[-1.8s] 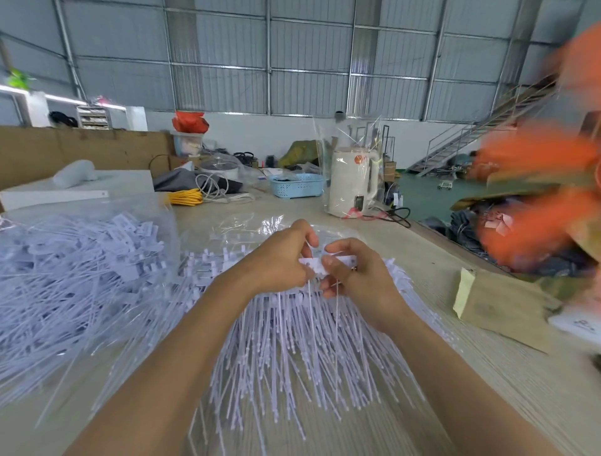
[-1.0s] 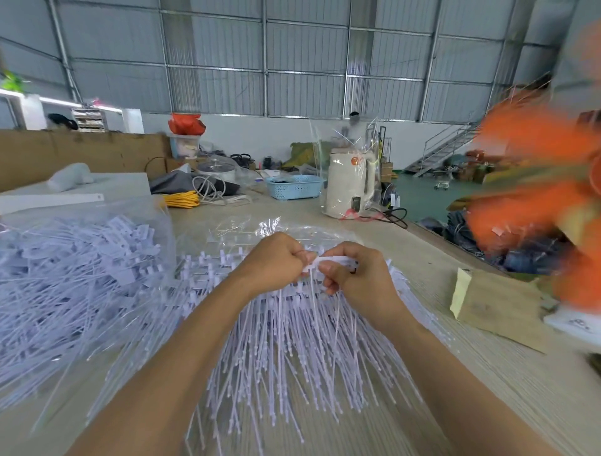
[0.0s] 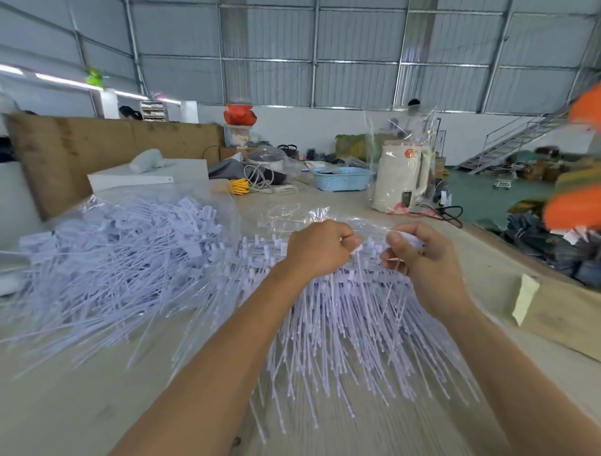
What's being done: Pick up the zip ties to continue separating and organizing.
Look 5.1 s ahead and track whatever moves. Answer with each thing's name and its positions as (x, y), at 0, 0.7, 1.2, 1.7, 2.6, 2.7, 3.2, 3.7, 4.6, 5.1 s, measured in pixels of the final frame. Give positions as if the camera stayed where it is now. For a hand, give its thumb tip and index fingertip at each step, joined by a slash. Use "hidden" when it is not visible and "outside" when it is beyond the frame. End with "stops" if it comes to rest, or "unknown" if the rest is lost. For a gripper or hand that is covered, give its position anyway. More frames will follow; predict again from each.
white zip tie strip: (349, 248) (348, 247) (359, 244) (356, 241) (360, 235) (360, 239) (359, 239) (330, 206) (365, 223) (377, 217)
left hand: (362, 235)/(355, 250) (344, 248)/(344, 244) (358, 248)/(353, 238) (349, 240)/(350, 237) (351, 221)/(350, 228) (354, 227)/(353, 234) (353, 231)/(346, 244) (331, 169)/(340, 177) (378, 196)/(370, 222) (383, 184)/(383, 213)
right hand: (389, 234)/(389, 236) (366, 222)/(365, 226) (364, 238)/(367, 239) (354, 240)/(354, 238) (359, 231)/(356, 229) (356, 238)/(357, 236) (359, 235)/(361, 232) (388, 211)/(388, 215) (372, 204)/(381, 234) (390, 197)/(376, 233)

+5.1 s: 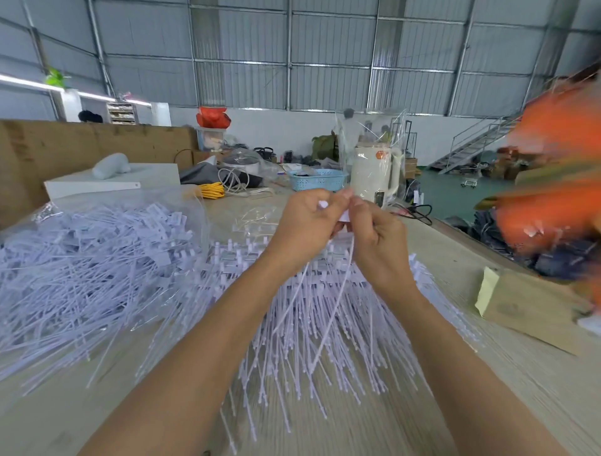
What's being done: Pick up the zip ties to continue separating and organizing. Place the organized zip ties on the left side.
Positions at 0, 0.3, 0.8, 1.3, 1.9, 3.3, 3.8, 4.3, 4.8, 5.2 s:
white zip tie strip: (344, 218) (353, 238) (358, 239) (352, 239) (336, 237) (121, 275) hidden hidden hidden hidden
clear plastic bag of loose zip ties: (99, 271) (99, 271) (99, 271) (99, 271) (99, 271) (99, 271) (106, 265) (102, 268) (98, 269) (86, 267)
left hand: (348, 185)/(350, 214) (351, 181)/(349, 209) (333, 218)/(333, 213) (338, 239)/(327, 202) (371, 256)/(357, 250) (52, 273)/(38, 293) (74, 246)/(86, 252) (102, 253)/(92, 239) (128, 261)/(90, 238) (146, 260)/(111, 229)
right hand: (355, 198)/(343, 233) (347, 204)/(356, 229) (350, 207)/(358, 230) (338, 209)/(335, 216) (328, 199)/(333, 205) (105, 239)/(127, 237) (153, 230)/(188, 201) (155, 230)/(189, 185) (169, 277)/(176, 239) (170, 287)/(174, 271)

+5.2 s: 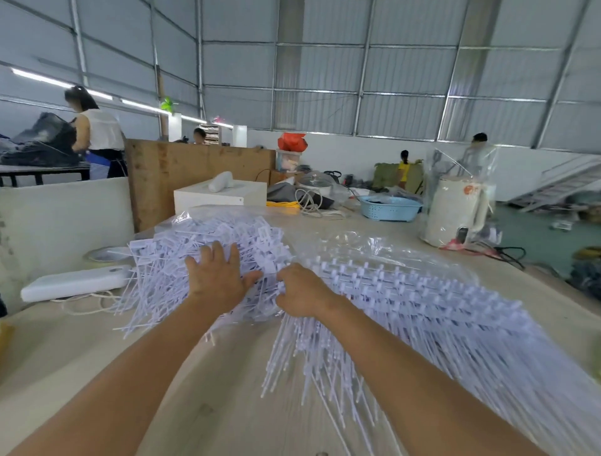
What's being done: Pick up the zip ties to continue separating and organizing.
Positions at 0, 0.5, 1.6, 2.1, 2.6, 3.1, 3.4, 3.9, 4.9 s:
long white zip tie strip: hidden hidden hidden hidden hidden hidden hidden (424, 300) (440, 240)
clear plastic bag of loose zip ties: (214, 266) (212, 265) (219, 259) (221, 258) (224, 257) (223, 255) (234, 253) (248, 262) (248, 262)
left hand: (259, 267)/(232, 237) (264, 283)/(249, 242) (251, 272)/(222, 232) (245, 261)/(219, 228) (231, 256)/(206, 238) (272, 302)/(271, 257) (262, 285)/(267, 251) (396, 278)/(403, 268) (440, 218)/(441, 220)
right hand: (279, 294)/(280, 280) (279, 301)/(279, 319) (240, 214)/(246, 215) (279, 170)/(290, 189) (279, 220)/(276, 196) (293, 313)/(276, 315) (357, 304)/(350, 281) (481, 304)/(483, 327) (515, 287)/(526, 272)

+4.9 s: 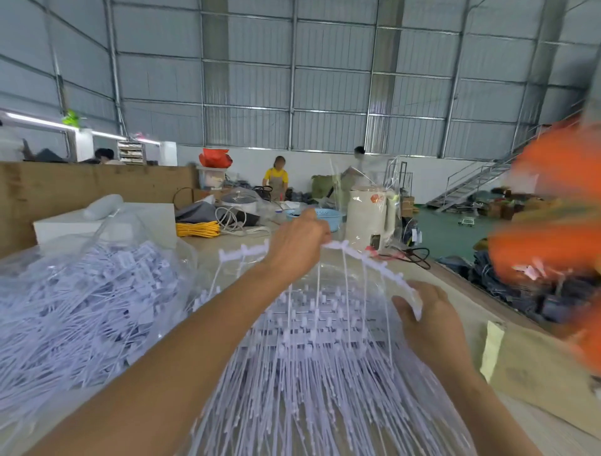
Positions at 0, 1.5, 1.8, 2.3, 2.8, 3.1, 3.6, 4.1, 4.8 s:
long white zip tie strip: (329, 256) (309, 334) (263, 346) (251, 356) (227, 379) (229, 370) (218, 368) (246, 340) (284, 359)
left hand: (325, 233)/(328, 234) (263, 336)/(273, 339) (377, 308)/(360, 304) (374, 314)/(368, 303) (367, 329)/(346, 352) (376, 311)/(362, 325) (356, 335)/(349, 290) (359, 317)/(347, 315) (372, 314)/(373, 338)
right hand: (397, 296)/(408, 279) (374, 315)/(366, 324) (375, 321)/(368, 321) (369, 300)/(378, 316) (375, 299)/(378, 315) (419, 290)/(425, 295) (348, 301)/(354, 325) (352, 293)/(363, 315) (384, 285)/(411, 302)

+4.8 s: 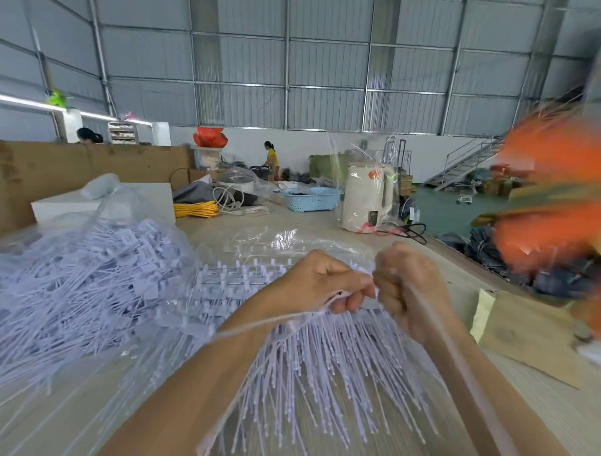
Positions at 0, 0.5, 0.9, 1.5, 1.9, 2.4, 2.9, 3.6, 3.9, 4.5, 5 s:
long white zip tie strip: (286, 322) (230, 314) (245, 296) (252, 295) (271, 311) (249, 296) (252, 293) (261, 287) (283, 293) (285, 291) (284, 281)
left hand: (369, 279)/(370, 300) (362, 300)/(353, 252) (375, 306)/(365, 221) (352, 280)/(340, 284) (358, 281)/(334, 306) (357, 280)/(350, 270) (334, 288)/(338, 237) (356, 289)/(346, 270) (352, 279)/(347, 277) (352, 272)/(347, 265) (357, 272)/(358, 251)
right hand: (380, 252)/(407, 267) (389, 248)/(381, 252) (343, 261)/(350, 285) (354, 266)/(362, 288) (356, 264)/(361, 284) (442, 241)/(448, 257) (407, 236)/(412, 241) (345, 262)/(358, 281) (351, 266)/(364, 281) (478, 231)/(488, 243) (425, 242)/(424, 251)

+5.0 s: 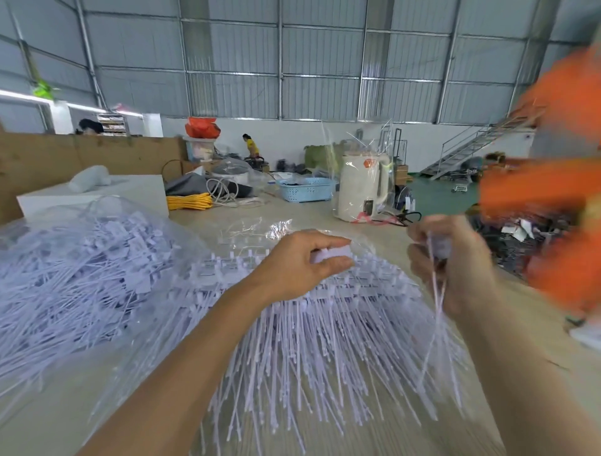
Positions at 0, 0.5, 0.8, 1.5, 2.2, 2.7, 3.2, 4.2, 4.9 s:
long white zip tie strip: (277, 271) (276, 267) (273, 251) (271, 257) (305, 297) (309, 290) (305, 306) (279, 256) (302, 291)
left hand: (351, 260)/(352, 239) (342, 264)/(351, 211) (365, 259)/(354, 223) (360, 248)/(359, 244) (367, 250)/(357, 282) (362, 252)/(359, 244) (373, 293)/(366, 263) (359, 249)/(353, 225) (341, 277)/(336, 285)
right hand: (419, 228)/(418, 237) (344, 251)/(361, 236) (343, 238)/(354, 248) (362, 241)/(368, 252) (372, 249)/(380, 251) (445, 211)/(454, 216) (391, 247)/(390, 245) (348, 245)/(356, 252) (337, 288)/(350, 281)

